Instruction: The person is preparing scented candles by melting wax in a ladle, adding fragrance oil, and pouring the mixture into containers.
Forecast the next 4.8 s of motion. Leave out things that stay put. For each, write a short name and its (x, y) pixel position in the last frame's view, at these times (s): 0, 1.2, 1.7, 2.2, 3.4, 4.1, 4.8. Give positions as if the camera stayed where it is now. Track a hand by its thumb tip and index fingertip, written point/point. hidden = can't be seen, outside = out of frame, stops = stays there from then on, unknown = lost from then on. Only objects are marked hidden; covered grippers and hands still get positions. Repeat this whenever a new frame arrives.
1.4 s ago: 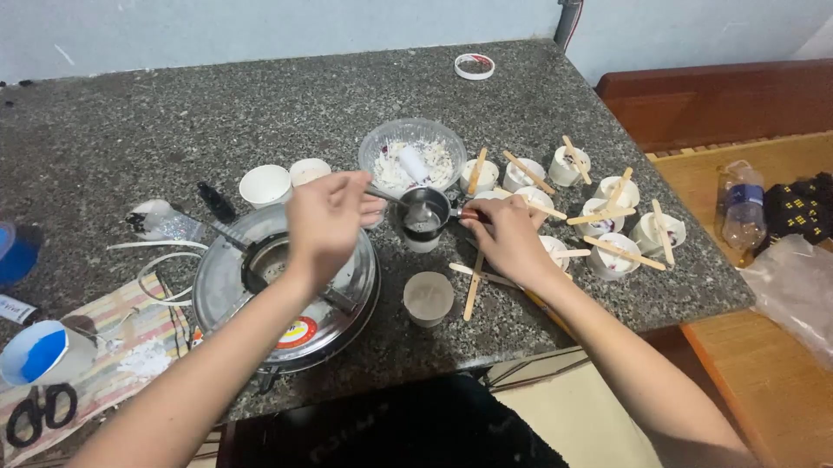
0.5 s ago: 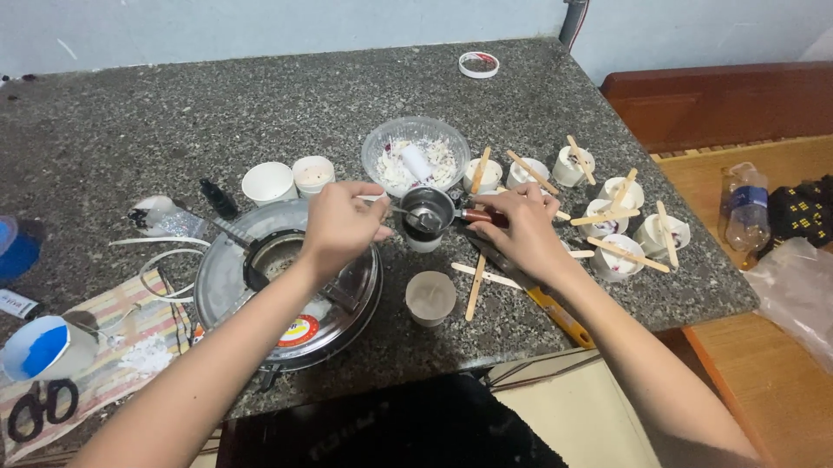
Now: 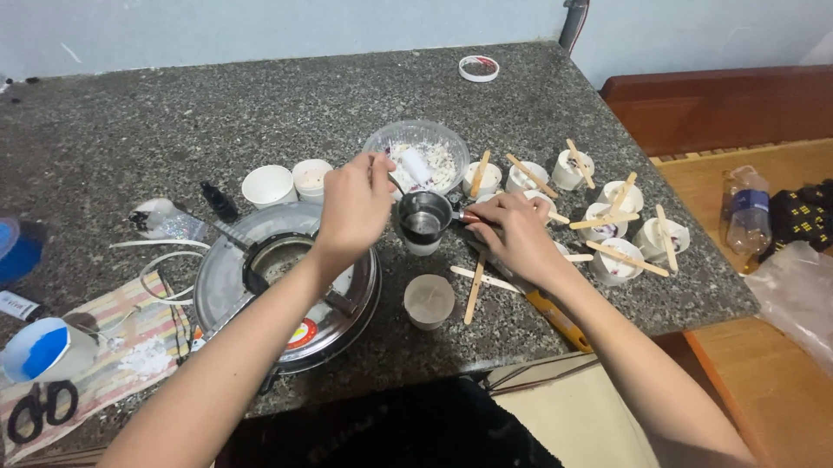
metal spoon: (401, 190) (419, 218) (411, 211) (416, 215) (399, 213) stops
left hand: (378, 158)/(392, 173) (419, 210)/(428, 212) (404, 188)/(396, 211) (393, 175)/(410, 197) (384, 212)/(386, 204) (393, 227)/(389, 206) (388, 199)/(372, 167)
right hand: (471, 229)/(470, 213) (472, 229)/(469, 213) (465, 230)/(464, 216) (469, 232)/(465, 218) (482, 221)/(471, 192) (483, 226)/(471, 194) (475, 274)/(459, 235)

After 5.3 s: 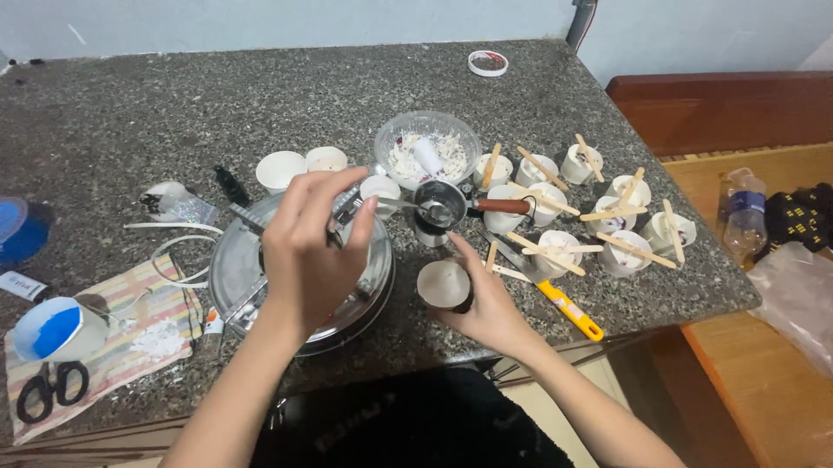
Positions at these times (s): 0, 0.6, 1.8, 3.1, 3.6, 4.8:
left hand: (372, 193)/(366, 170) (320, 219)/(320, 200) (359, 259)/(363, 238) (379, 265)/(385, 245) stops
right hand: (429, 314)/(448, 230) (439, 315)/(460, 231) (428, 312)/(468, 216) (435, 312)/(483, 214) (433, 323)/(477, 219) (436, 326)/(471, 222)

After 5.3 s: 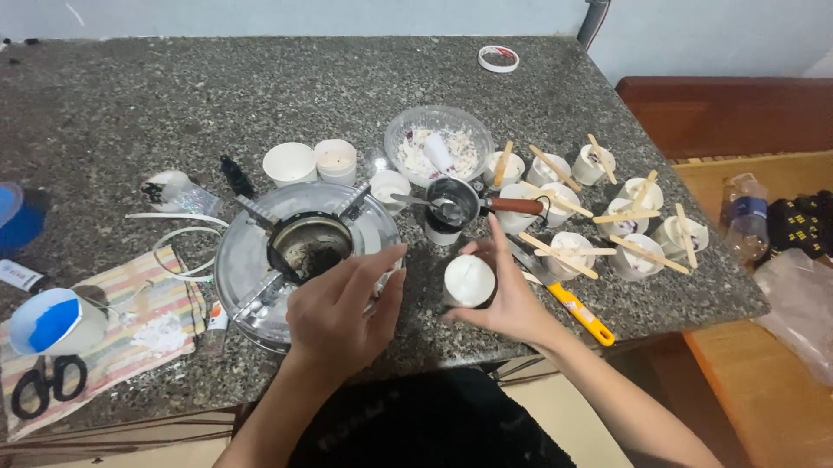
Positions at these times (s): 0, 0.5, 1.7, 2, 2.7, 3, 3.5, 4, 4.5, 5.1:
small dark glass fragrance bottle: (241, 185) (241, 185) (241, 185) (241, 185) (241, 182) (226, 154) (479, 255) (496, 256) (495, 251) (495, 258)
black dropper cap: (229, 166) (229, 166) (229, 166) (229, 166) (230, 164) (209, 129) (488, 222) (498, 229) (495, 233) (498, 241)
left hand: (401, 275)/(405, 250) (402, 275)/(406, 250) (402, 276)/(409, 254) (338, 234)/(335, 232) (246, 174)/(245, 169) (225, 151)/(229, 142) (503, 260)/(484, 239) (536, 230)/(456, 251) (507, 222)/(463, 233) (506, 224)/(477, 236)
right hand: (446, 317)/(492, 215) (451, 329)/(480, 221) (450, 324)/(469, 227) (452, 318)/(479, 219) (443, 324)/(469, 222) (493, 260)/(533, 176) (481, 268)/(465, 245) (491, 277)/(476, 250) (491, 276)/(483, 242) (492, 282)/(490, 248)

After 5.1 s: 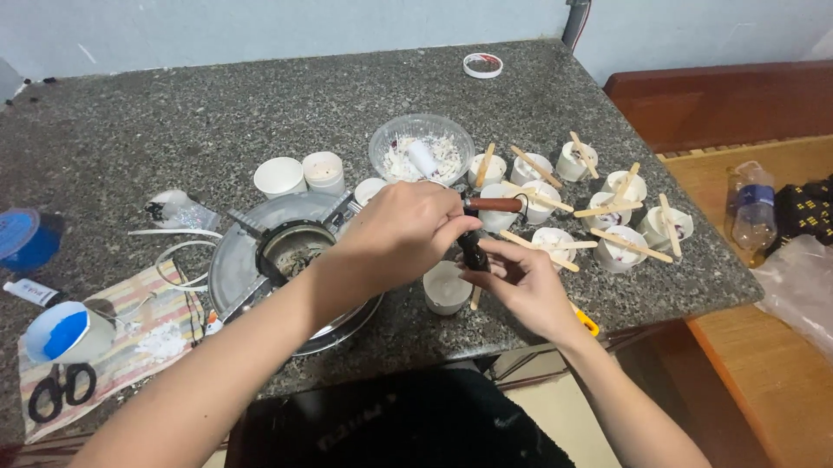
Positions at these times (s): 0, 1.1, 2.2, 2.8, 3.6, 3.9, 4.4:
small dark glass fragrance bottle: (475, 256) (487, 248) (501, 242) (499, 242) (499, 241) (483, 250) (469, 253)
black dropper cap: (466, 237) (431, 205) (446, 250) (440, 263) (436, 258) (449, 205) (462, 232)
left hand: (472, 220)/(446, 233) (428, 187)/(417, 203) (451, 236)/(426, 243) (445, 254)/(421, 252) (442, 251)/(417, 257) (448, 190)/(434, 204) (476, 239)/(494, 194)
right hand: (471, 279)/(469, 246) (475, 269)/(477, 233) (497, 261)/(501, 233) (496, 261)/(500, 234) (491, 258)/(494, 228) (466, 273)/(470, 236) (462, 273)/(463, 241)

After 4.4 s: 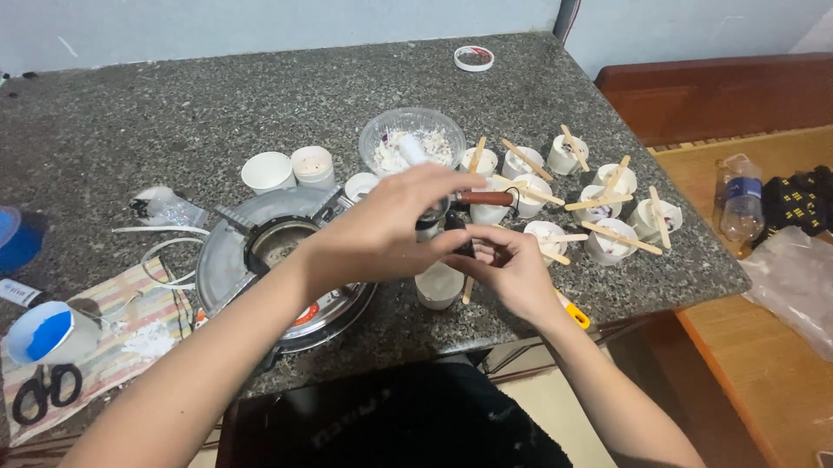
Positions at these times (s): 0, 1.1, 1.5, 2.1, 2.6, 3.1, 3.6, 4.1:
white paper cup with wick: (439, 286) (439, 286) (441, 280) (444, 276) (435, 282) (437, 279) (435, 285) (461, 267)
small dark glass fragrance bottle: (462, 246) (202, 152) (207, 198) stops
black dropper cap: (454, 224) (175, 127) (192, 175) (192, 177) hidden hidden hidden (193, 181)
left hand: (468, 231)/(486, 185) (207, 137)/(193, 122) (208, 190)/(204, 180) (223, 186)/(205, 174) (220, 137)/(196, 107) (248, 135)/(231, 103) (294, 142)/(285, 112) (380, 198)/(390, 186)
right hand: (455, 266)/(456, 234) (447, 326)/(456, 223) (431, 313)/(435, 236) (428, 311)/(443, 226) (423, 321)/(436, 231) (421, 311)/(447, 243) (423, 321)/(441, 242) (457, 293)/(476, 223)

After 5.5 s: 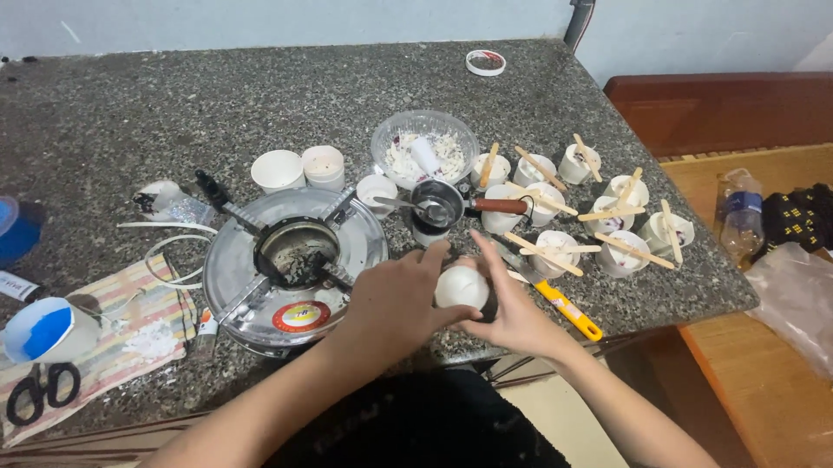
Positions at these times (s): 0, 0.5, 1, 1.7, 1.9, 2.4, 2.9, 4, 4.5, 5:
black-handled scissors: (43, 386) (43, 386) (43, 386) (43, 386) (43, 386) (43, 386) (43, 386) (43, 386) (14, 388) (182, 253)
left hand: (476, 311)/(440, 251) (451, 297)/(440, 239) (418, 262)/(425, 259) (361, 236)/(374, 206) (318, 223)/(320, 202) (177, 222)/(178, 213) (33, 304)/(34, 278) outside (38, 374)/(14, 379) (190, 272)/(218, 279)
right hand: (458, 330)/(472, 232) (456, 328)/(470, 232) (495, 255)/(501, 206) (511, 237)/(497, 221) (507, 218)/(505, 194) (483, 207)/(473, 181) (456, 213)/(443, 199) (449, 227)/(435, 211) (413, 244)/(390, 231) (303, 293)/(270, 261)

